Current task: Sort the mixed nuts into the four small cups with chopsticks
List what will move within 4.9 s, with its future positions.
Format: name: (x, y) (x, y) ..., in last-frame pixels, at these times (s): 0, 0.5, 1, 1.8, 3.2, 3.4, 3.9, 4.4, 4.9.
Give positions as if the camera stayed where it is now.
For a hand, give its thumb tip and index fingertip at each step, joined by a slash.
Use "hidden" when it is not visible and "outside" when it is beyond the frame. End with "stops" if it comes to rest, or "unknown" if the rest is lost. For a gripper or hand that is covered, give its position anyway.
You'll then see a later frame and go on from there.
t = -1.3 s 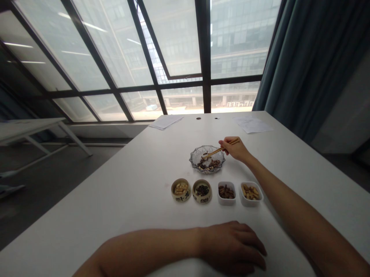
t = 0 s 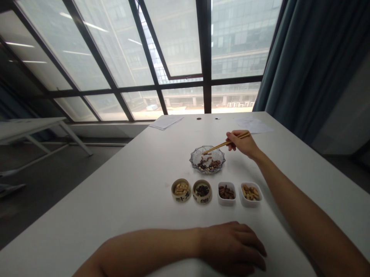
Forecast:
pair of wooden chopsticks: (227, 143) (223, 149) (224, 149) (224, 150) (222, 150) (222, 151) (224, 150) (228, 145) (226, 161)
right hand: (225, 132)/(227, 142) (219, 141)/(224, 149) (219, 142)/(225, 150) (220, 144)/(226, 150) (218, 147)/(223, 151) (219, 146)/(223, 152) (222, 139)/(224, 150) (229, 131)/(229, 143) (221, 147)/(228, 158)

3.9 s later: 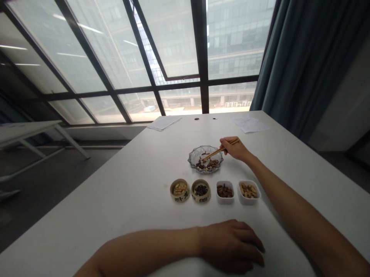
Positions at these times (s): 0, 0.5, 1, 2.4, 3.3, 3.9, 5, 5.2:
pair of wooden chopsticks: (221, 149) (225, 144) (222, 160) (218, 148) (226, 142) (243, 154) (221, 149) (221, 149)
right hand: (219, 139)/(221, 150) (226, 130)/(226, 142) (218, 147)/(224, 157) (215, 144)/(218, 150) (226, 128)/(226, 140) (240, 139)/(244, 147) (216, 142)/(223, 150) (216, 140)/(222, 150)

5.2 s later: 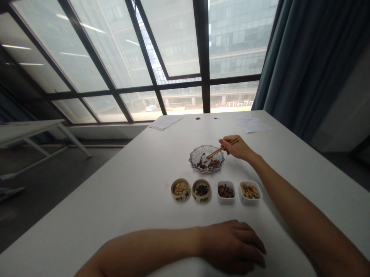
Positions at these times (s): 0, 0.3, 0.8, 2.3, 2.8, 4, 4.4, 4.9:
pair of wooden chopsticks: (223, 148) (224, 147) (223, 148) (238, 140) (243, 155) (223, 150) (223, 148) (240, 143)
right hand: (218, 140)/(223, 150) (219, 138)/(225, 148) (219, 140)/(224, 149) (244, 118)/(242, 134) (242, 136)/(245, 148) (218, 143)/(223, 151) (223, 132)/(223, 146) (240, 124)/(244, 136)

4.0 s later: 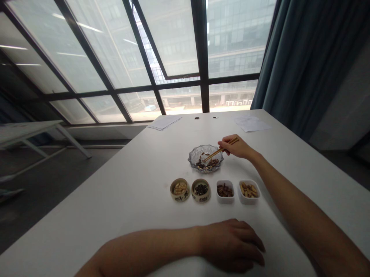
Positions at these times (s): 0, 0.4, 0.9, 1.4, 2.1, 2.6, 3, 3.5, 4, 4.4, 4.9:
pair of wooden chopsticks: (221, 149) (222, 148) (239, 143) (241, 157) (222, 146) (218, 149) (220, 148) (225, 144) (221, 158) (224, 145) (221, 150)
right hand: (217, 142)/(222, 150) (222, 132)/(222, 145) (238, 123)/(242, 136) (239, 137)/(242, 148) (217, 137)/(221, 146) (214, 141)/(219, 150) (217, 135)/(220, 148) (228, 125)/(228, 139) (220, 141)/(223, 151) (222, 132)/(224, 142) (215, 140)/(221, 149)

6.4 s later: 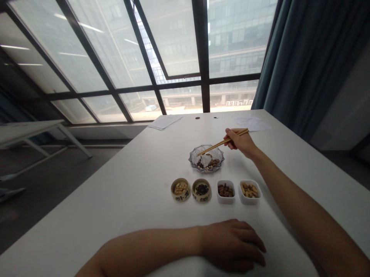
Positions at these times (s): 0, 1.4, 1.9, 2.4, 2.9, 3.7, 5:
pair of wooden chopsticks: (224, 142) (221, 147) (221, 150) (223, 149) (221, 157) (219, 147) (221, 147)
right hand: (224, 128)/(224, 139) (218, 134)/(220, 145) (216, 142)/(222, 150) (218, 134)/(223, 147) (221, 140)/(224, 150) (215, 140)/(218, 149) (217, 138)/(221, 147)

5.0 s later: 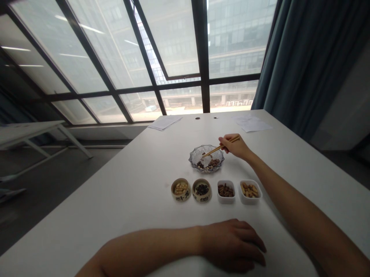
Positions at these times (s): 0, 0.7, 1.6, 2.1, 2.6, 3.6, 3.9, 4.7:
pair of wooden chopsticks: (221, 147) (226, 146) (243, 155) (237, 137) (233, 145) (215, 152) (221, 143) (224, 143)
right hand: (217, 138)/(222, 147) (227, 130)/(228, 142) (241, 135)/(245, 145) (242, 119)/(241, 131) (224, 132)/(231, 143) (207, 152)/(211, 156) (216, 136)/(220, 144) (219, 132)/(223, 141)

